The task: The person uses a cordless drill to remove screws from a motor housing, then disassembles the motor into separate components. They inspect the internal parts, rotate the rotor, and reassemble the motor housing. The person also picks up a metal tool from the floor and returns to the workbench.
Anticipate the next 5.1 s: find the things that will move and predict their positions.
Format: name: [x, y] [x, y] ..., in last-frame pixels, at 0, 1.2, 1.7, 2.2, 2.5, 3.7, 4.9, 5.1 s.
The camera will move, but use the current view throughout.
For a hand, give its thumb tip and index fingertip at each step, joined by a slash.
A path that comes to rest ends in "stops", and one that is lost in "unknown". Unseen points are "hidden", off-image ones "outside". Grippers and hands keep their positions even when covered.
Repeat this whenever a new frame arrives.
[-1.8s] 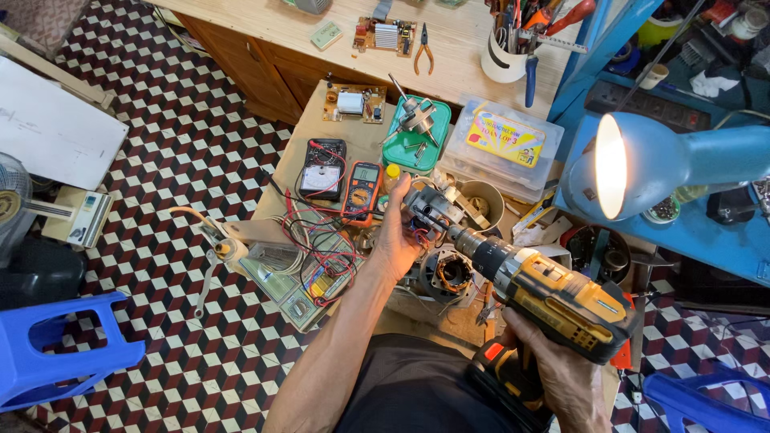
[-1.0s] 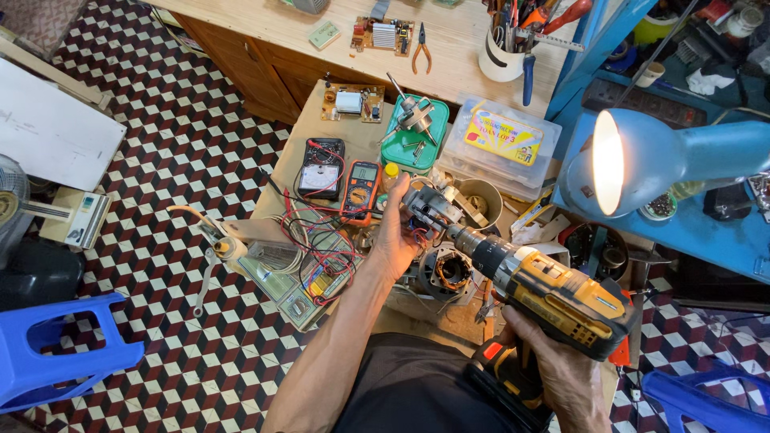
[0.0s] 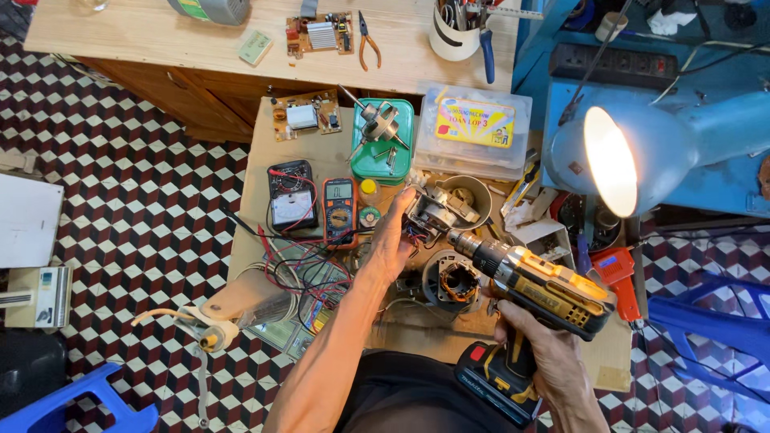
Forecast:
yellow and black cordless drill: [539, 292] [557, 288] [564, 294] [558, 284] [560, 281] [561, 280] [567, 279] [569, 279]
left hand: [406, 195]/[417, 195] [417, 196]/[428, 196] [419, 194]/[429, 195] [416, 196]/[426, 200] [416, 194]/[425, 199] [420, 193]/[429, 192] [420, 197]/[429, 200] [419, 195]/[433, 200]
right hand: [507, 308]/[504, 289] [526, 301]/[522, 296] [530, 305]/[527, 283] [530, 294]/[525, 278] [531, 293]/[525, 276] [532, 289]/[525, 288] [533, 289]/[530, 271] [530, 290]/[527, 271]

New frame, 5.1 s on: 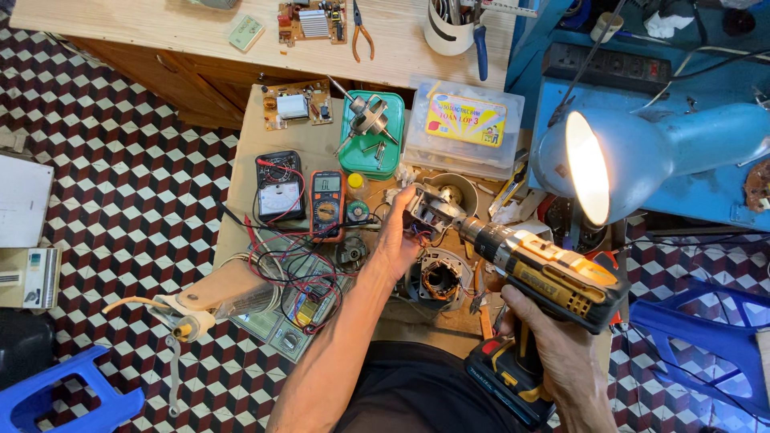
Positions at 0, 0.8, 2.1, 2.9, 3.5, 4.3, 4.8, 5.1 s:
yellow and black cordless drill: [549, 281] [567, 289] [539, 306] [535, 270] [535, 268] [531, 249] [528, 257] [526, 261]
grey metal motor housing with wires: [428, 213] [411, 203] [397, 166] [404, 182] [401, 183] [394, 198] stops
left hand: [407, 189]/[421, 195] [386, 184]/[421, 190] [366, 150]/[418, 153] [375, 164]/[416, 171] [373, 163]/[411, 173] [367, 173]/[391, 194] [361, 175]/[385, 189] [359, 181]/[388, 197]
right hand: [510, 291]/[508, 271] [531, 301]/[528, 275] [508, 319]/[507, 302] [494, 287]/[499, 275] [494, 285]/[497, 270] [491, 260]/[491, 258] [486, 267]/[487, 262] [485, 272]/[485, 270]

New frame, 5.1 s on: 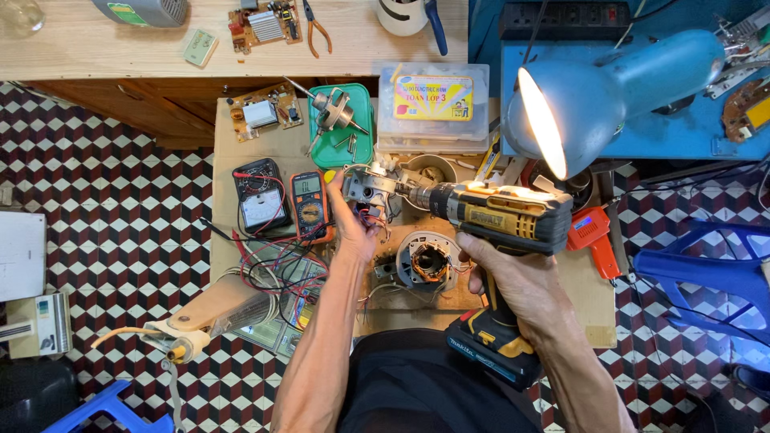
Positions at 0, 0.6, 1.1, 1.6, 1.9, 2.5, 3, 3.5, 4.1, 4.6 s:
yellow and black cordless drill: [502, 224] [507, 228] [501, 231] [518, 236] [526, 239] [531, 251] [532, 262] [516, 269] [604, 312] [601, 331]
grey metal motor housing with wires: [367, 190] [370, 193] [369, 197] [375, 194] [372, 190] [369, 183] [369, 173] [368, 162] [366, 164] [428, 184]
left hand: [333, 176]/[365, 187] [337, 176]/[365, 187] [338, 180]/[365, 190] [345, 178]/[392, 180] [341, 174]/[386, 180] [340, 170]/[394, 167] [340, 162]/[393, 159] [337, 156]/[393, 144] [334, 153]/[397, 149] [403, 162]/[459, 176]
right hand: [462, 241]/[465, 240] [461, 247]/[463, 244] [456, 253]/[456, 246] [470, 254]/[473, 251] [475, 256]/[476, 257] [488, 267]/[487, 262] [491, 279]/[486, 265] [479, 283]/[474, 280] [568, 321]/[564, 301] [595, 330]/[581, 323]

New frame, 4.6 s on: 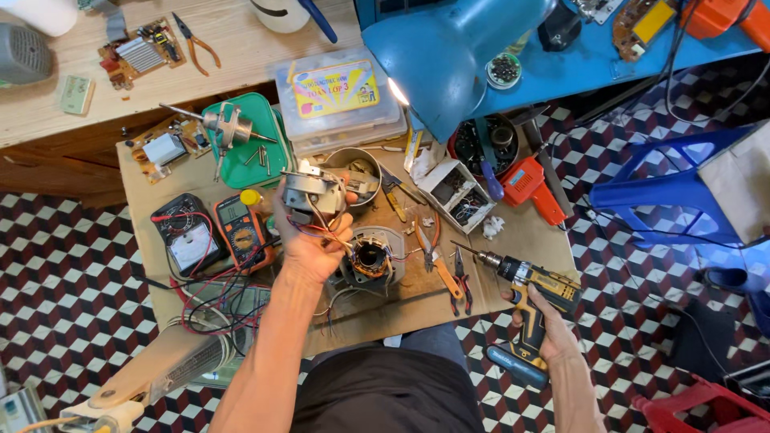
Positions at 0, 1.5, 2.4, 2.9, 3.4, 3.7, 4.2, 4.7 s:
yellow and black cordless drill: [534, 289] [511, 255] stops
grey metal motor housing with wires: [313, 196] [299, 199] [311, 194] [320, 186] [373, 205] [365, 210] [336, 215] [291, 238]
left hand: [279, 181]/[344, 180] [267, 187]/[308, 193] [272, 190]/[311, 201] [270, 206]/[314, 210] [268, 219]/[292, 206] [260, 219]/[287, 204] [274, 236]/[279, 219] [171, 227]/[172, 215]
right hand: [530, 289]/[520, 284] [296, 231]/[299, 175] [298, 230]/[315, 171] [323, 200]/[347, 166] [375, 225]/[397, 197] [367, 230]/[390, 200] [343, 235]/[360, 203] [299, 261]/[315, 221]

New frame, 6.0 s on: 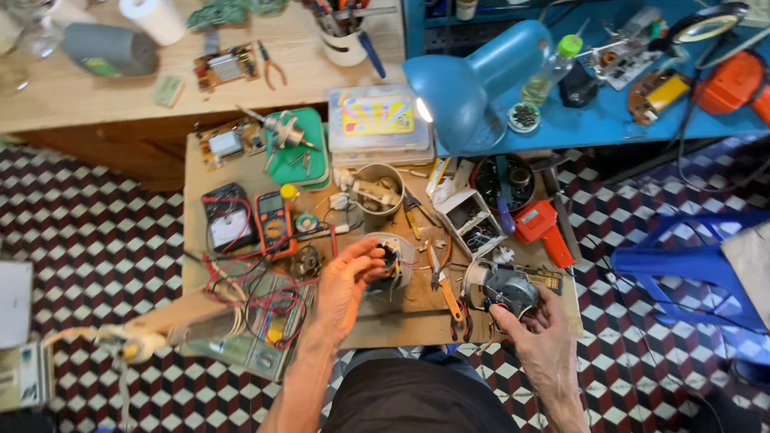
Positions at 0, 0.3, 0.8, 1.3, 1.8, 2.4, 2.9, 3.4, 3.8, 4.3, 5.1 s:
yellow and black cordless drill: [544, 280] [544, 280] [544, 280] [544, 280] [544, 280] [544, 280] [516, 284] [566, 309] [448, 272] [414, 221] [426, 222]
grey metal motor housing with wires: [500, 289] [449, 289] [410, 290] [388, 278] [375, 285] [317, 280] [322, 287] [286, 255] [314, 201] [334, 174] [348, 179]
left hand: [365, 255]/[375, 242] [394, 302]/[404, 293] [379, 303]/[385, 309] [364, 291]/[374, 295] [354, 299]/[363, 307] [293, 304]/[298, 308] [297, 309]/[303, 311] [259, 272]/[269, 276] [291, 207]/[300, 219] [299, 173]/[308, 184] [316, 176]/[321, 187]
right hand: [495, 310]/[518, 285] [452, 317]/[473, 276] [415, 325]/[431, 277] [397, 308]/[409, 261] [386, 310]/[400, 259] [486, 295]/[489, 288] [503, 304]/[519, 299] [537, 326]/[539, 312] [428, 291]/[432, 271] [396, 242]/[405, 225] [407, 243]/[420, 225]

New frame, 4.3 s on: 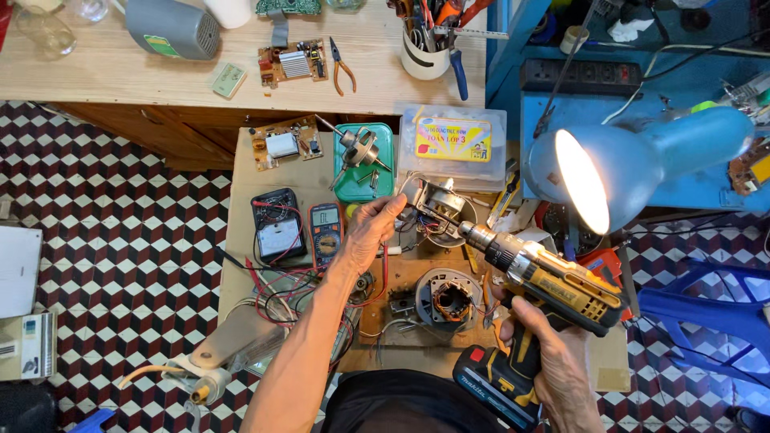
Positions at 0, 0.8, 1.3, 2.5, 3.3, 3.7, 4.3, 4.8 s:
yellow and black cordless drill: [551, 289] [556, 293] [554, 294] [554, 303] [552, 299] [612, 339] [554, 338] [532, 338]
grey metal motor housing with wires: [434, 207] [445, 211] [452, 218] [442, 228] [438, 233] [434, 231] [438, 231] [461, 241]
left hand: [399, 201]/[403, 212] [412, 204]/[413, 215] [425, 211]/[421, 225] [413, 226]/[411, 238] [406, 232]/[403, 243] [402, 228]/[398, 239] [402, 226]/[391, 247] [427, 239]/[427, 252]
right hand: [517, 301]/[519, 279] [525, 302]/[531, 279] [538, 312]/[527, 298] [522, 313]/[511, 316] [517, 315]/[516, 300] [583, 353]/[582, 329] [550, 344]/[538, 335] [543, 325]/[565, 318]

